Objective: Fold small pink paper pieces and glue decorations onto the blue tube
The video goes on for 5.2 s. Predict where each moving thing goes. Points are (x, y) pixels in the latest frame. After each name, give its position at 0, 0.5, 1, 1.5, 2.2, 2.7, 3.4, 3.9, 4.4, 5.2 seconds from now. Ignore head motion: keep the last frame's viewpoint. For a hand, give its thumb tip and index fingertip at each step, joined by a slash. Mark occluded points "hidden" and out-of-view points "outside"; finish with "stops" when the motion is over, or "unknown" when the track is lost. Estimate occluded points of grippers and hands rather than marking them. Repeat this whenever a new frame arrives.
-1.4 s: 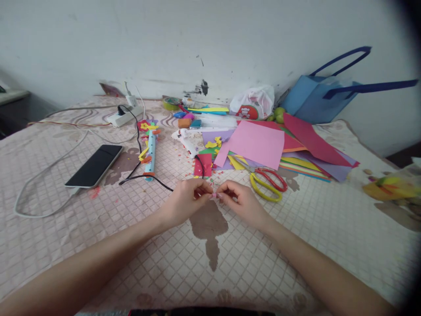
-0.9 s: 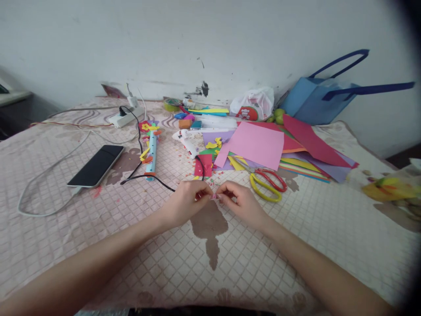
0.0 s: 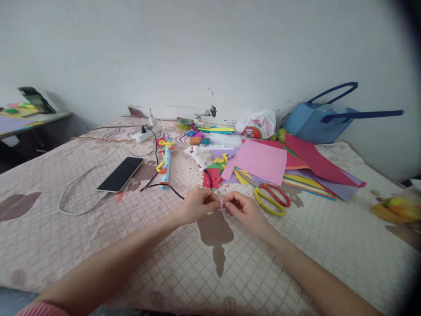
small folded pink paper piece: (222, 204) (221, 205) (221, 205) (220, 207) (197, 182) (161, 148) stops
white hot glue gun: (197, 156) (197, 156) (197, 156) (197, 156) (197, 156) (197, 156) (195, 154) (195, 155) (196, 152) (192, 146)
left hand: (222, 205)/(220, 209) (220, 206)/(220, 209) (217, 205)/(220, 207) (217, 207)/(218, 210) (194, 181)/(193, 185) (160, 149)/(159, 151) stops
right hand: (226, 203)/(224, 206) (225, 206)/(224, 208) (225, 205)/(223, 207) (224, 207)/(222, 210) (227, 201)/(228, 208) (218, 173)/(218, 176) (195, 163)/(197, 160) (193, 162)/(196, 163) (194, 158)/(196, 160) (189, 154)/(195, 161)

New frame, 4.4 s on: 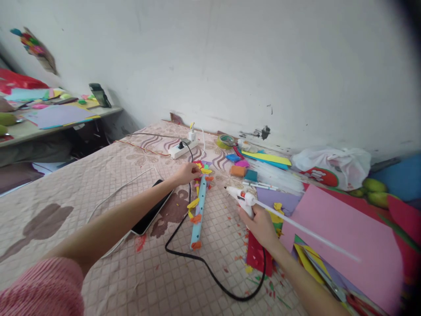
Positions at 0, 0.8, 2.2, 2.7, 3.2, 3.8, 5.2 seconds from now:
white hot glue gun: (244, 199) (242, 196) (224, 189) (227, 189) (238, 194) (239, 196) (242, 204)
left hand: (200, 175)/(198, 177) (199, 180)/(197, 182) (197, 182)/(197, 185) (198, 181)/(198, 183) (198, 187)/(202, 187) (197, 190)/(204, 189) (200, 180)/(198, 182)
right hand: (239, 208)/(240, 207) (237, 206)/(242, 217) (221, 198)/(223, 205) (224, 198)/(227, 207) (233, 203)/(236, 218) (233, 207)/(237, 224) (237, 215)/(241, 233)

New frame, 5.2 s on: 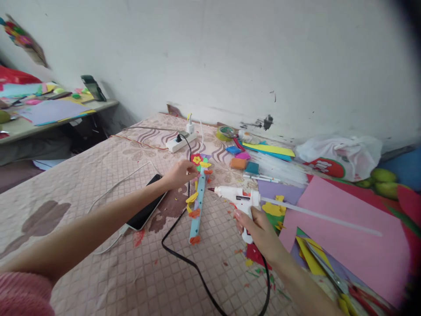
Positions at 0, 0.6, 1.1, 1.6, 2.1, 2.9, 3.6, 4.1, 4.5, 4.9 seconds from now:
white hot glue gun: (241, 198) (244, 200) (245, 199) (247, 199) (246, 198) (244, 200) (244, 200) (243, 197) (227, 190) (222, 191)
left hand: (198, 174)/(196, 176) (201, 179)/(199, 180) (202, 179)/(200, 178) (203, 179)/(200, 178) (196, 173)/(195, 172) (198, 182)/(206, 182) (205, 181)/(210, 180) (187, 197)/(193, 194) (179, 221)/(186, 216) (177, 224)/(183, 220)
right hand: (236, 209)/(240, 228) (238, 211)/(242, 229) (239, 211)/(243, 227) (241, 210)/(243, 224) (242, 208)/(243, 213) (262, 227)/(259, 217) (292, 273)/(282, 261) (238, 208)/(241, 203) (225, 202)/(225, 196) (219, 202)/(220, 198)

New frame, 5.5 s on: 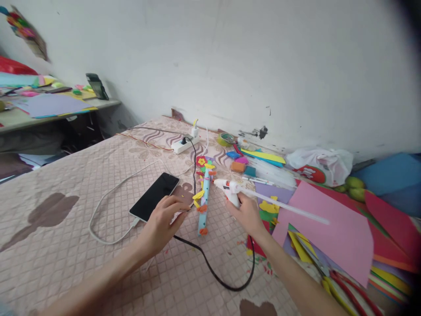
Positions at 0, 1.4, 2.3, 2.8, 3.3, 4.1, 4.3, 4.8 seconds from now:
white hot glue gun: (230, 190) (240, 187) (242, 193) stops
pink paper strip: (280, 233) (280, 233) (280, 233) (280, 233) (280, 233) (283, 233) (284, 232) (283, 276)
left hand: (186, 212)/(192, 211) (184, 211)/(188, 210) (264, 293)/(254, 295) (293, 315)/outside outside outside outside (285, 283)/(277, 270)
right hand: (229, 201)/(229, 203) (236, 199)/(237, 195) (328, 278)/(321, 268) (339, 282)/(332, 279) (294, 249)/(278, 237) (285, 250)/(276, 240) (289, 250)/(279, 244) outside/(275, 315)

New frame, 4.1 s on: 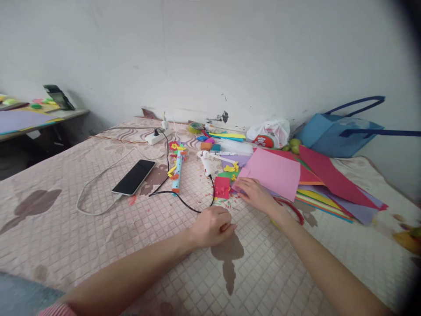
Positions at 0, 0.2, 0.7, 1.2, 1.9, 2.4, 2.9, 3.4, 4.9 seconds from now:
pink paper strip: (239, 183) (239, 181) (228, 199) (236, 219) (234, 217) (230, 217) (235, 200) (252, 202) (251, 211)
left hand: (233, 226)/(222, 232) (233, 225)/(222, 232) (225, 198)/(226, 198) (226, 205)/(224, 203) (229, 225)/(231, 211) (230, 216)/(228, 213) (231, 213)/(226, 210) (225, 217)/(231, 200) (233, 213)/(228, 204)
right hand: (240, 192)/(234, 188) (242, 191)/(235, 190) (228, 220)/(221, 218) (247, 204)/(242, 204) (245, 203)/(245, 198) (242, 199)/(246, 202) (257, 195)/(256, 195) (243, 203)/(243, 202) (234, 213)/(231, 217)

